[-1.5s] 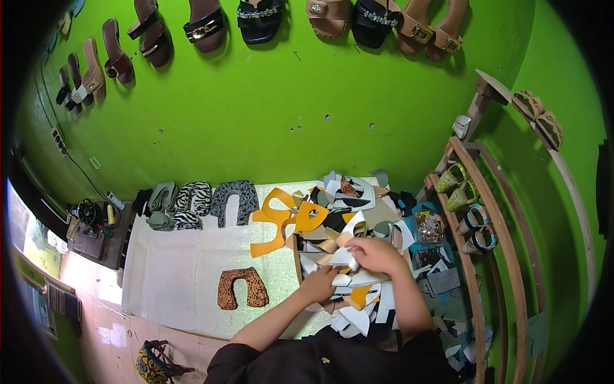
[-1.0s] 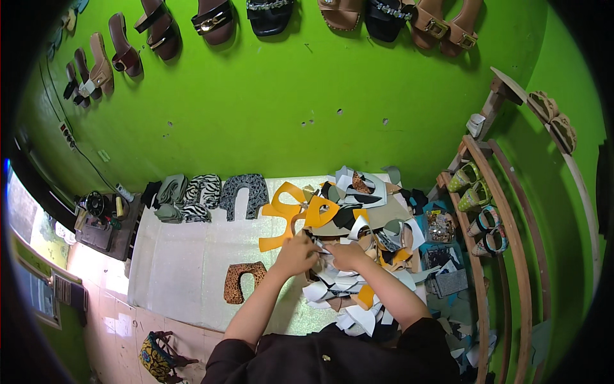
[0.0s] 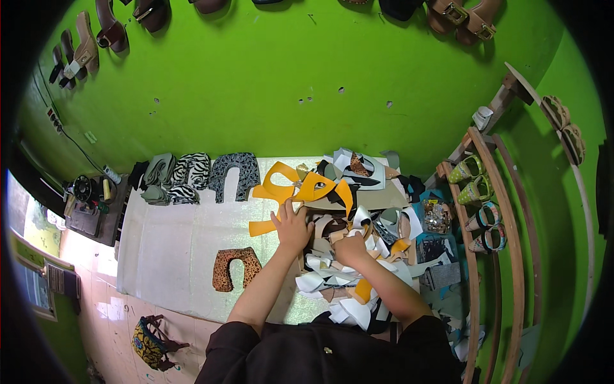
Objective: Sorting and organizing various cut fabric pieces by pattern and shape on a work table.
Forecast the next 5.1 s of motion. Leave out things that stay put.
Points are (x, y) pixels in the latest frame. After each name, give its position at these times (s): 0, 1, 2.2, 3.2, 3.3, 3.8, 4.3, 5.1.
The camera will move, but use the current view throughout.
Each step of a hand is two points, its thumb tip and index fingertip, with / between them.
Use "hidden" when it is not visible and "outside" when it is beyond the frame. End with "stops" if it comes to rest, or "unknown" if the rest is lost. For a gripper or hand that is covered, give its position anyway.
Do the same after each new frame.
leopard-print U-shaped fabric piece: hidden hidden (328, 216) (370, 188) (368, 191) (346, 228) (351, 224) (353, 241)
left hand: (309, 223)/(304, 210) (310, 230)/(312, 222) (321, 223)/(321, 207) (367, 205)/(358, 169) (363, 204)/(360, 181) (356, 220)/(358, 209) (343, 235)/(344, 227) (337, 234)/(338, 235)
right hand: (341, 254)/(336, 251) (348, 227)/(345, 223) (402, 221)/(398, 214) (416, 210)/(411, 201) (416, 212)/(413, 202) (377, 254)/(384, 220) (368, 217)/(370, 207) (390, 206)/(387, 207)

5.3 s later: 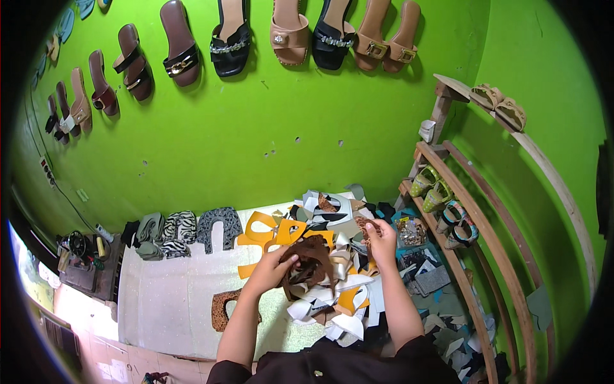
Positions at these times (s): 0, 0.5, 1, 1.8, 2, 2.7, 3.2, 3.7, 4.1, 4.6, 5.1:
leopard-print U-shaped fabric piece: (310, 259) (310, 267) (285, 292) (276, 299) (265, 288) (244, 284) (210, 326) (174, 323) (163, 316) (151, 316) (166, 301)
brown fabric scrap: hidden (319, 258) (357, 250) (346, 260) (346, 260) (346, 260) (346, 260) hidden hidden hidden hidden
left hand: (296, 259)/(298, 253) (299, 276)/(304, 266) (274, 297)/(279, 282) (275, 299)/(281, 287) (275, 285)/(280, 279) (241, 283)/(245, 283) (222, 332)/(224, 331) (175, 324)/(182, 324) (164, 319)/(165, 314) (158, 323)/(161, 320) (165, 310)/(167, 308)
right hand: (368, 223)/(365, 223) (318, 252)/(318, 249) (361, 234)/(356, 230) (303, 300)/(295, 290) (332, 269)/(332, 261) (334, 296)/(331, 302) (241, 338)/(229, 312) (194, 325)/(201, 331) (188, 317)/(199, 316) (179, 329)/(173, 310) (202, 305)/(204, 306)

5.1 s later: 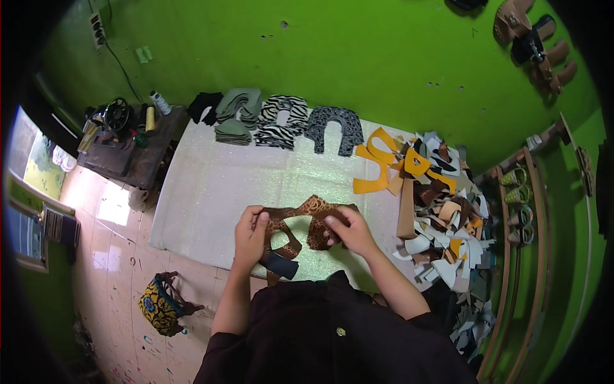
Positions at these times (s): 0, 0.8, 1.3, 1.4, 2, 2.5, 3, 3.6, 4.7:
leopard-print U-shaped fabric piece: (309, 208) (342, 210) (349, 208) (346, 207) (341, 210) (341, 210) (341, 210) hidden hidden
leopard-print U-shaped fabric piece: (283, 233) (283, 233) (283, 233) (283, 233) (283, 233) (281, 228) (314, 234) (356, 202) (347, 205)
left hand: (266, 215)/(266, 213) (323, 224)/(317, 209) (335, 215)/(334, 195) (339, 219)/(344, 202) (328, 209)/(324, 187) (277, 228)/(268, 219) (297, 226)/(296, 222) (316, 202)/(313, 202) (334, 228)/(335, 210)
right hand: (328, 217)/(323, 218) (358, 232)/(358, 232) (355, 221)/(366, 205) (343, 220)/(350, 203) (339, 222)/(345, 201) (309, 240)/(304, 224) (305, 237)/(311, 213) (361, 212)/(357, 217) (346, 228)/(353, 209)

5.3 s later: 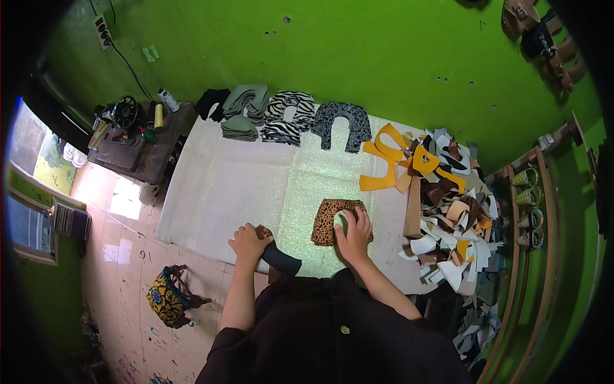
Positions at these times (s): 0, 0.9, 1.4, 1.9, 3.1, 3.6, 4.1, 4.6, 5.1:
leopard-print U-shaped fabric piece: hidden (281, 245) (333, 229) (379, 233) (349, 206) (347, 204) (352, 202) (344, 210) (344, 210)
leopard-print U-shaped fabric piece: hidden (296, 197) (303, 189) (302, 192) (274, 197) (274, 197) (274, 197) (274, 197) (281, 196)
leopard-print U-shaped fabric piece: (262, 233) (274, 197) (273, 201) (251, 205) stops
left hand: (266, 236)/(253, 230) (273, 220)/(272, 215) (325, 224)/(319, 220) (321, 208)/(320, 203) (331, 211)/(325, 210) (326, 212)/(320, 209) (328, 210)/(326, 196) (300, 201)/(302, 186) (275, 192)/(273, 190)
right hand: (338, 227)/(346, 211) (309, 232)/(313, 199) (338, 224)/(335, 223) (360, 231)/(361, 227) (358, 202)/(361, 203) (358, 209)/(364, 204) (360, 216)/(368, 202) (342, 221)/(350, 204) (344, 208)/(349, 195)

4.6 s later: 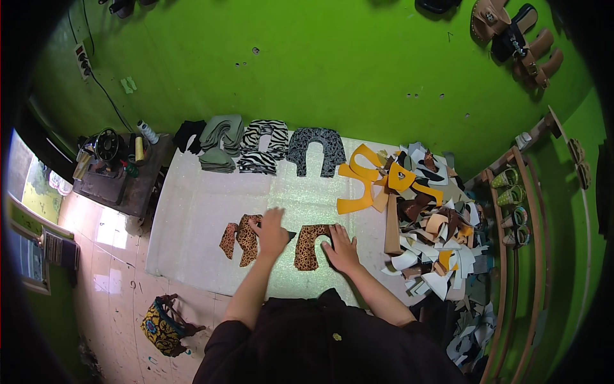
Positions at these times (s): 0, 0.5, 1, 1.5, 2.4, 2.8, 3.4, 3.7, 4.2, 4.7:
leopard-print U-shaped fabric piece: (250, 228) (263, 226) (261, 239) (286, 267) (355, 259) (332, 255) (353, 259) (344, 260) (328, 234) (324, 228)
leopard-print U-shaped fabric piece: hidden hidden hidden (277, 258) (284, 254) (279, 254) (266, 251) stops
left hand: (282, 228)/(283, 213) (257, 220)/(255, 219) (256, 226)/(254, 222) (279, 237)/(279, 234) (288, 270)/(280, 264) (283, 247)/(273, 221) (318, 257)/(293, 232) (323, 255)/(290, 232) (317, 246)/(317, 246) (307, 237)/(301, 235)
right hand: (324, 244)/(331, 227) (324, 232)/(329, 219) (308, 242)/(310, 225) (295, 253)/(293, 249) (354, 248)/(353, 245) (337, 255)/(333, 253) (359, 250)/(355, 250) (349, 255)/(345, 249) (339, 245)/(338, 240) (338, 233)/(342, 237)

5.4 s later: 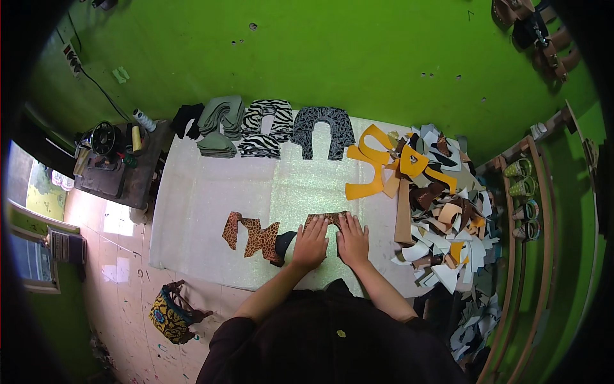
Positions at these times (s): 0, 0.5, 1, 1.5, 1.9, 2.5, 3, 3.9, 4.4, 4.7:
leopard-print U-shaped fabric piece: (271, 242) (276, 242) (290, 245) (317, 270) (318, 259) (333, 221) (332, 221) (327, 221) stops
leopard-print U-shaped fabric piece: (238, 225) (238, 225) (238, 225) (238, 225) (238, 225) (238, 225) (238, 225) (238, 225) (246, 228) (295, 258)
left hand: (326, 238)/(325, 220) (268, 244)/(268, 231) (281, 253)/(290, 248) (307, 265)/(318, 265) (319, 260)/(330, 243) (315, 224)/(313, 230) (313, 229)/(306, 236) (263, 226)/(254, 216) (240, 227)/(236, 220) (297, 266)/(293, 259)
right hand: (339, 233)/(342, 216) (331, 233)/(336, 218) (325, 233)/(324, 219) (321, 266)/(310, 255) (322, 264)/(315, 251) (355, 225)/(354, 231) (352, 223)/(355, 237) (339, 235)/(343, 217) (335, 236)/(342, 216) (309, 266)/(310, 235)

